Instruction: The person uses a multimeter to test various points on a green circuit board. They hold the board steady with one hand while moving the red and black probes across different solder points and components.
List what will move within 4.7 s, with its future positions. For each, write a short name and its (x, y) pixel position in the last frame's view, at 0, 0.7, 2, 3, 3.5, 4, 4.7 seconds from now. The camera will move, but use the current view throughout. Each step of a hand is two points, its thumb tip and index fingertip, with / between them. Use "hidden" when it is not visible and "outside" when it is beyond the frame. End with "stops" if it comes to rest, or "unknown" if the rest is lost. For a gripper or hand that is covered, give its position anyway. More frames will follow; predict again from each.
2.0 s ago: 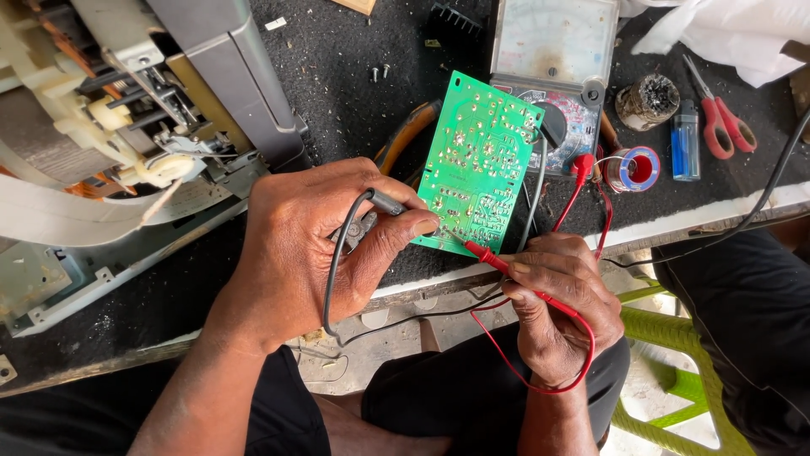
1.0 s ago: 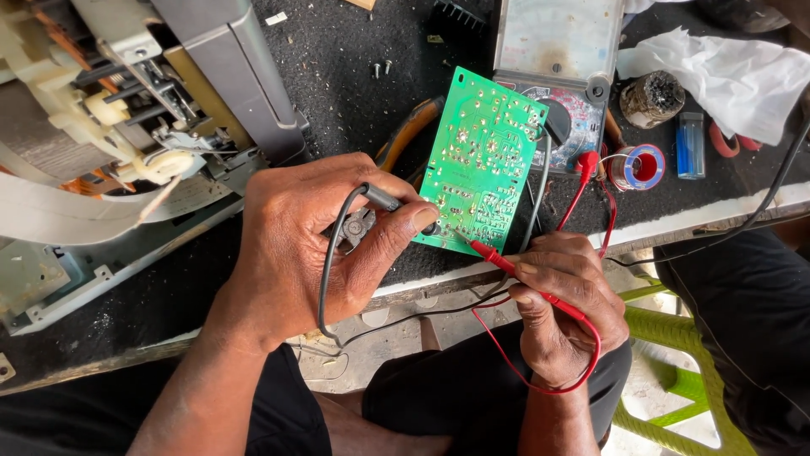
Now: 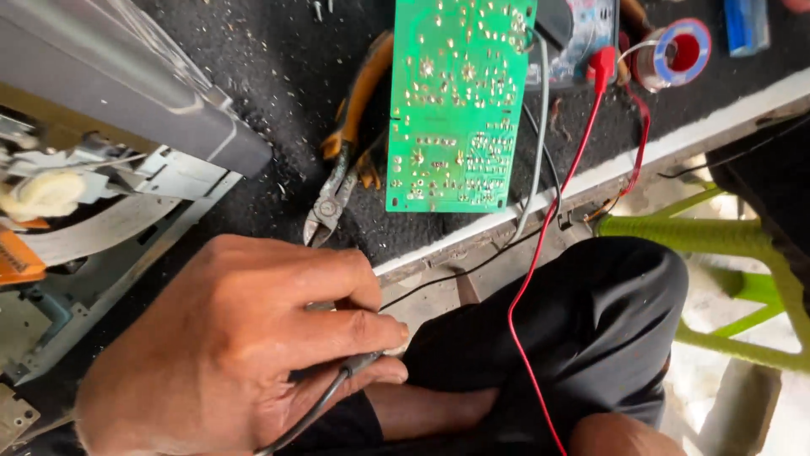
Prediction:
red multimeter probe: (592, 298) (517, 375) (346, 365) (327, 205) (294, 213) (294, 215) (283, 220)
black multimeter probe: (372, 357) (447, 359) (467, 306) (580, 260) (582, 262) (578, 260) (570, 265)
left hand: (415, 364)/(381, 352) (453, 385)/(363, 425) (381, 322)/(390, 314) (384, 175)/(384, 164) (355, 173)/(356, 179) (360, 182)/(357, 193) (327, 195)/(326, 207)
right hand: (586, 333)/(620, 425) (499, 435)/(481, 371) (518, 312)/(478, 279) (560, 258)/(581, 251) (562, 257)/(579, 250) (556, 257)/(575, 246) (545, 263)/(579, 254)

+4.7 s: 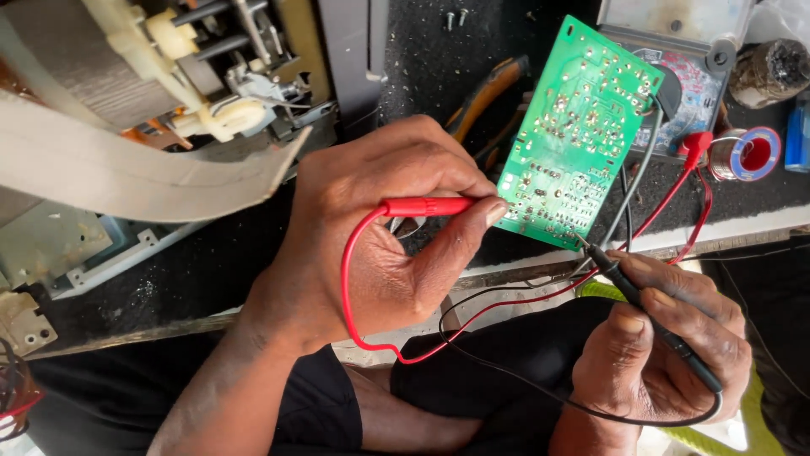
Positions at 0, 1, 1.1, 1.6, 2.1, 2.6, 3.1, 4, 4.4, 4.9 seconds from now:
black multimeter probe: (652, 317) (637, 307) (631, 308) (576, 312) (576, 306) stops
left hand: (498, 195)/(487, 205) (508, 194)/(495, 206) (510, 195)/(497, 207) (518, 192)/(502, 209) stops
right hand: (630, 309)/(658, 309) (616, 302)/(635, 297) (613, 305)/(634, 297) (564, 307)/(582, 312) (559, 299)/(578, 303) (563, 303)/(578, 303) (561, 299)/(577, 300) stops

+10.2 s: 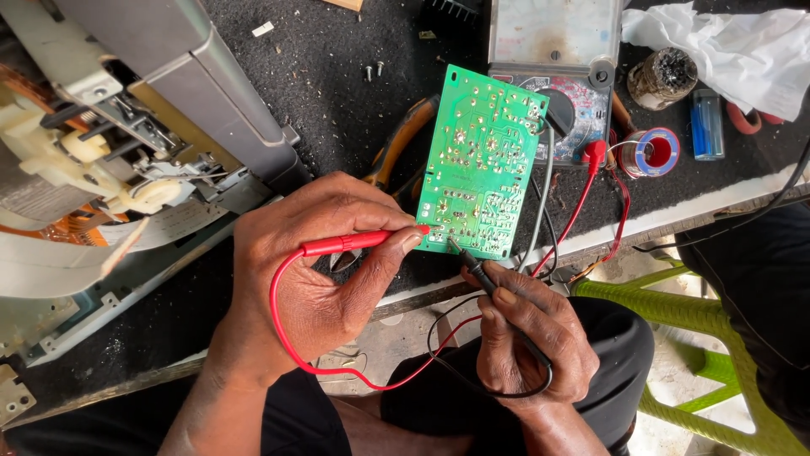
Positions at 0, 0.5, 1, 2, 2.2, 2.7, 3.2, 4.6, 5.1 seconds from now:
left hand: (416, 225)/(414, 236) (417, 223)/(414, 237) (416, 224)/(414, 236) (416, 226)/(413, 239) (416, 225)/(411, 238) (416, 226)/(410, 239) (414, 225)/(412, 238) (467, 229)/(460, 238) (443, 223)/(434, 232)

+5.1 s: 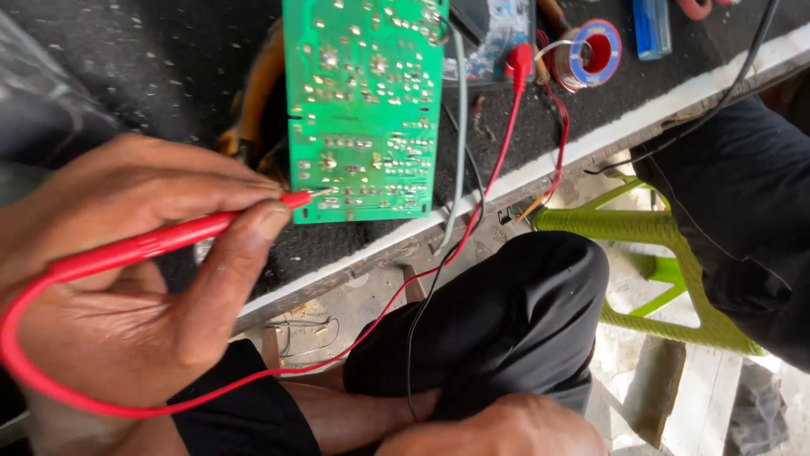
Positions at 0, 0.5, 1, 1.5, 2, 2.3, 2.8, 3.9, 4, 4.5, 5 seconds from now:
black multimeter probe: hidden (499, 241) (477, 256) (458, 258) (449, 254) (447, 254) stops
left hand: (321, 183)/(314, 198) (245, 207)/(245, 225) (248, 202)/(245, 219) (247, 201)/(244, 219) (249, 201)/(246, 219) (248, 204)/(247, 222) (252, 201)/(251, 219) (254, 201)/(253, 219) (251, 201)/(256, 219) (251, 201)/(258, 219) (255, 200)/(264, 213)
right hand: (443, 410)/(487, 432) (494, 246)/(509, 224) (469, 256)/(475, 245) (445, 260)/(452, 249) (439, 257)/(447, 246) (439, 258)/(443, 246) (439, 259)/(443, 251) (437, 253)/(439, 245) stops

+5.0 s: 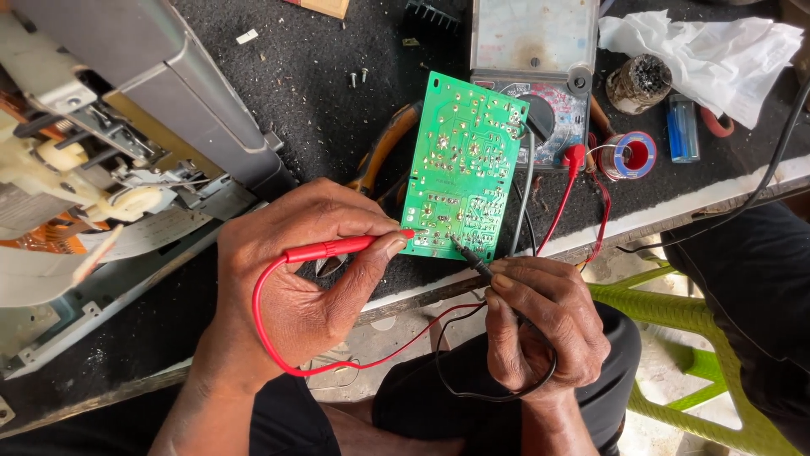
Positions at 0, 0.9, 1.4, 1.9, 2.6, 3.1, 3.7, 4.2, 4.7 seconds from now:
black multimeter probe: (504, 294) (508, 292) (509, 291) (509, 290) (563, 289) (581, 258) (576, 260) (582, 285) (573, 284)
right hand: (497, 292)/(499, 289) (499, 292)/(502, 286) (499, 291)/(502, 285) (499, 291)/(502, 285) (557, 296)/(565, 282) (580, 258)/(586, 249) (574, 258)/(579, 252) (577, 283)/(581, 274) (567, 282)/(565, 273)

